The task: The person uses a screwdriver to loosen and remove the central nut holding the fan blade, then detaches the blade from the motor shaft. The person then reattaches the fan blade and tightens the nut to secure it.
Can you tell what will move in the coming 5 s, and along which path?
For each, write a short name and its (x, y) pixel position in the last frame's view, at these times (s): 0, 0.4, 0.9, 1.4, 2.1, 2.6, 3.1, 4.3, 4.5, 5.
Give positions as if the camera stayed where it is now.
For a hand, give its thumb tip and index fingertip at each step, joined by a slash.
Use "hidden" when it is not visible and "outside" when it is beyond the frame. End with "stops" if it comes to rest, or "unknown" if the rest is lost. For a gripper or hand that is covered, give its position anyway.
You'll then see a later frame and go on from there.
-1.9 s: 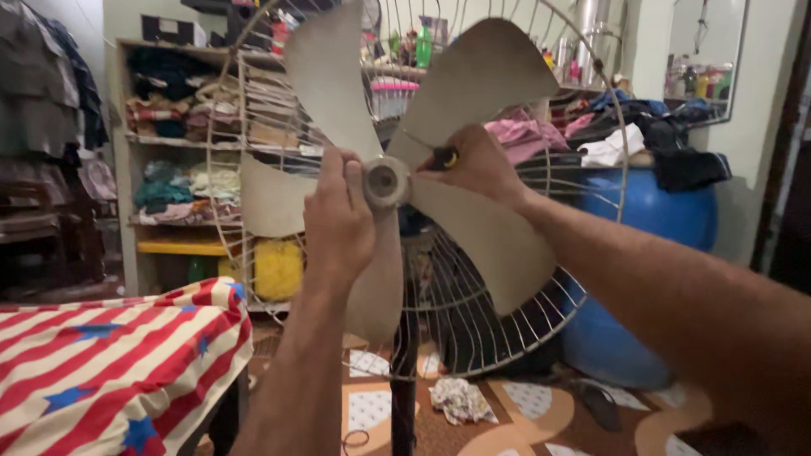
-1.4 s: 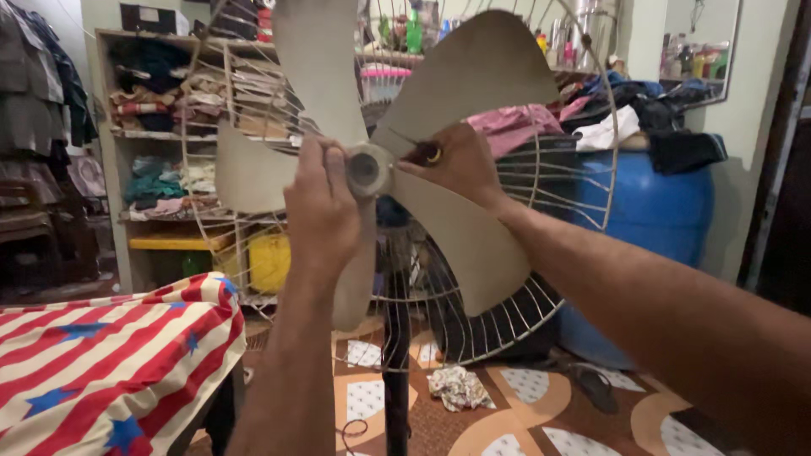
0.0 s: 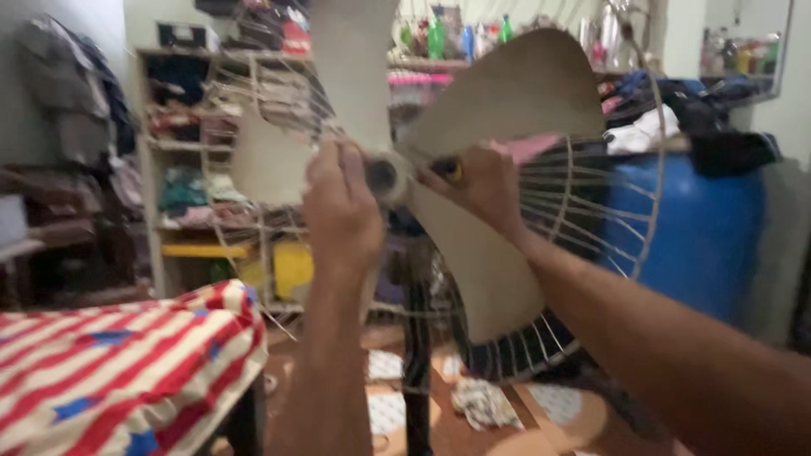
left hand: (348, 144)/(356, 154) (352, 145)/(366, 157) (356, 149)/(370, 163) stops

